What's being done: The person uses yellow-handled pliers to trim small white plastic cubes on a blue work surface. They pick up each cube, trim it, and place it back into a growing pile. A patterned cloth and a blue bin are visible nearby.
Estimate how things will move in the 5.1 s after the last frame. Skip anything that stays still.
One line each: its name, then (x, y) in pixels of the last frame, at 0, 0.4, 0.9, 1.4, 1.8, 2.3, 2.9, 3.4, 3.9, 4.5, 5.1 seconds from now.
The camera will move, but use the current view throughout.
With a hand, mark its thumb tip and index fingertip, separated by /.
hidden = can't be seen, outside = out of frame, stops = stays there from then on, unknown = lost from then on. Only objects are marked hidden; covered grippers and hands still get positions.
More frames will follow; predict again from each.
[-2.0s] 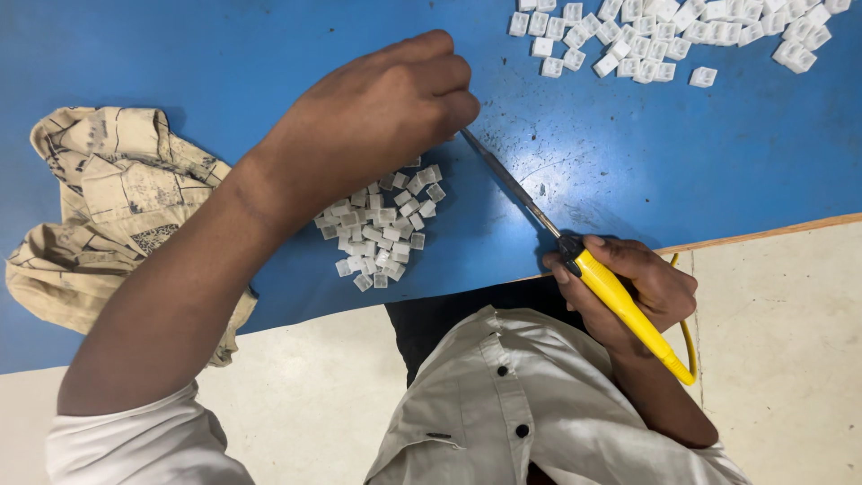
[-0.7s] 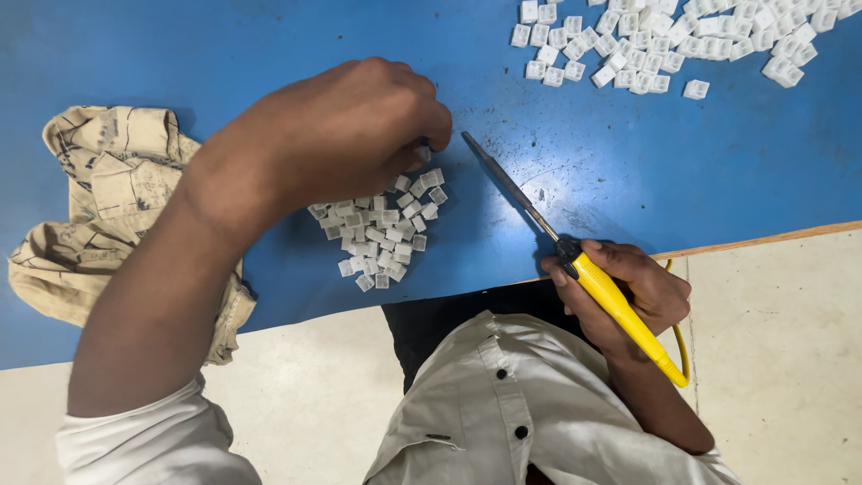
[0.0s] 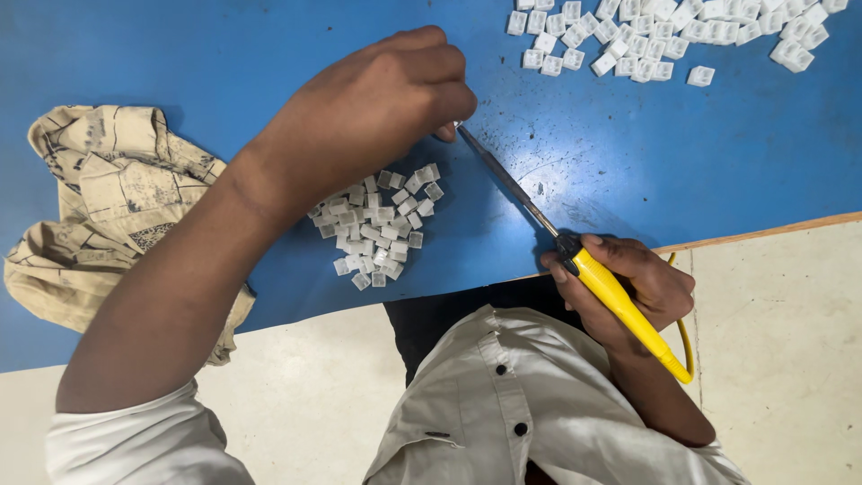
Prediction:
small white plastic cube: (457, 124) (459, 121) (455, 120) (448, 123) (466, 109) (490, 90) (524, 64) stops
left hand: (440, 124)/(442, 118) (448, 123)/(454, 114) (428, 120)/(475, 102) (429, 118)/(442, 113) (433, 122)/(439, 120) (436, 117)/(442, 115) (387, 151)/(400, 125) (437, 114)/(437, 113) (436, 120)/(444, 116) (436, 118)/(436, 117) (428, 109)/(478, 103)

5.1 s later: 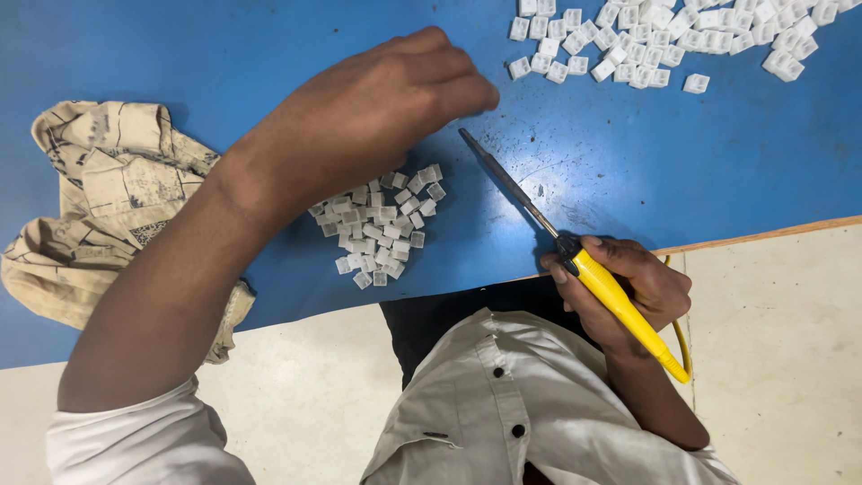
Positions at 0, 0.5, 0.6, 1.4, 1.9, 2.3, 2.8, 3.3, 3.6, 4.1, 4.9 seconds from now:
small white plastic cube: (457, 123) (455, 122) (457, 125) (462, 119) (465, 116) (519, 76) stops
small white plastic cube: (431, 174) (431, 174) (431, 174) (431, 174) (431, 174) (437, 172) (444, 124) (454, 132) (457, 126) (451, 124) hidden
left hand: (427, 107)/(478, 101) (424, 128)/(457, 110) (421, 120)/(447, 111) (434, 115)/(442, 117) (415, 136)/(426, 136) (434, 174)/(437, 160) (441, 123)/(439, 121) (436, 130)/(435, 124) (436, 126)/(441, 117) (422, 113)/(473, 105) (433, 120)/(435, 123)

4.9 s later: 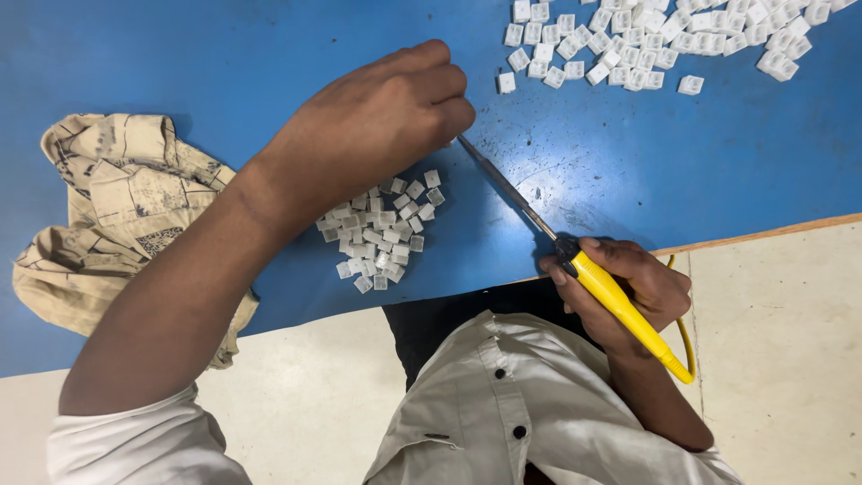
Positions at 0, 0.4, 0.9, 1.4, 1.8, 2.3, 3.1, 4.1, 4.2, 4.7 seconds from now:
small white plastic cube: (432, 178) (432, 178) (432, 178) (438, 128) (442, 129) (453, 134) (442, 128) (453, 133) (451, 126) (540, 103)
left hand: (430, 125)/(432, 128) (430, 117)/(434, 121) (436, 166)/(428, 127) (424, 139)/(413, 133) (417, 126)/(424, 122) (423, 123)/(430, 125) (431, 144)/(431, 127) (430, 124)/(436, 121) (432, 117)/(431, 117) (406, 164)/(413, 134)

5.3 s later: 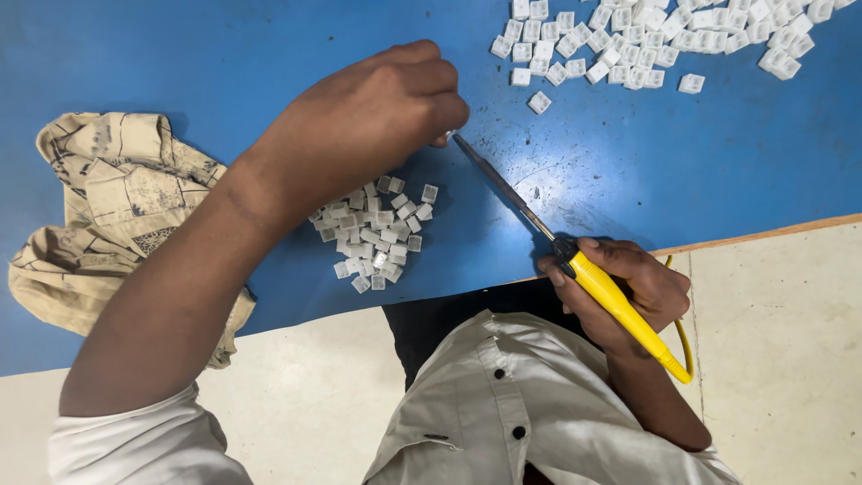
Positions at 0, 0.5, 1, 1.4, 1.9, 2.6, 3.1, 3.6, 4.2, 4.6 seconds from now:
small white plastic cube: (450, 133) (450, 132) (449, 131) (449, 130) (471, 106) (508, 64) stops
small white plastic cube: (430, 194) (430, 194) (430, 194) (430, 194) (430, 194) (430, 194) (436, 195) (427, 129) hidden hidden
left hand: (427, 132)/(438, 126) (433, 128)/(444, 121) (435, 129)/(470, 119) (427, 127)/(434, 123) (428, 122)/(435, 120) (439, 147)/(461, 84) (444, 195)/(414, 174) (417, 130)/(410, 124) (433, 134)/(444, 128) (434, 124)/(436, 124)

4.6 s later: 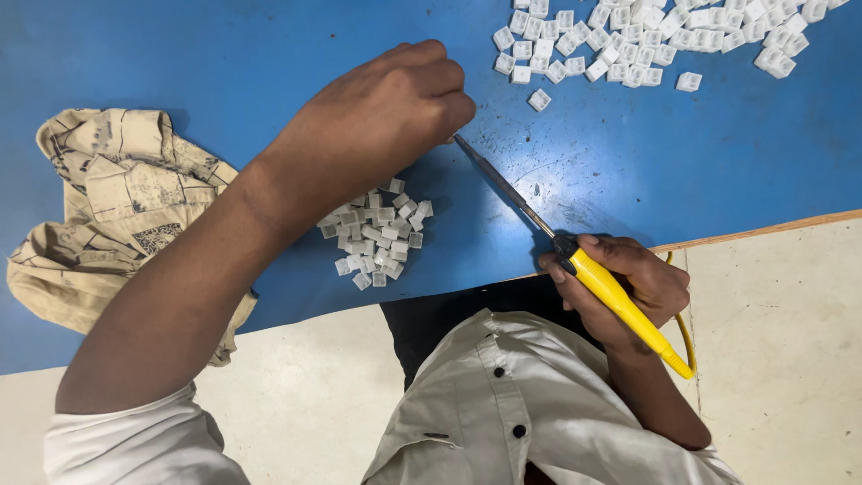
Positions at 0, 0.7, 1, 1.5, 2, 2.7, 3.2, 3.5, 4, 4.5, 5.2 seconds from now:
small white plastic cube: hidden (444, 129) (455, 112) (474, 81) (494, 48) stops
small white plastic cube: hidden hidden hidden hidden hidden hidden (437, 135) (447, 134) (452, 137) (454, 130) (439, 131)
left hand: (434, 123)/(437, 124) (430, 144)/(433, 125) (433, 135)/(434, 131) (436, 121)/(434, 123) (422, 165)/(424, 140) (421, 154)/(423, 158) (436, 143)/(441, 121) (439, 129)/(434, 133) (434, 131)/(437, 128) (430, 121)/(434, 124) (428, 127)/(424, 129)

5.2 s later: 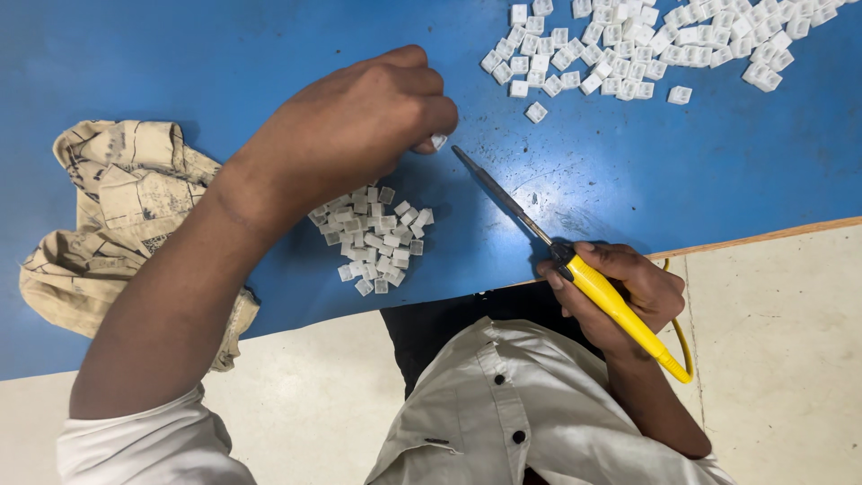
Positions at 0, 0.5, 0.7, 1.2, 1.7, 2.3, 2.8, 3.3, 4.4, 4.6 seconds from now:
small white plastic cube: (438, 140) (441, 136) (442, 135) (445, 131) (502, 86) stops
left hand: (427, 137)/(423, 138) (429, 139)/(428, 139) (426, 131)/(435, 131) (417, 141)/(419, 135) (389, 159)/(386, 145) (424, 143)/(421, 140) (434, 142)/(428, 141) (424, 128)/(424, 123) (427, 139)/(430, 139) (424, 132)/(435, 132)

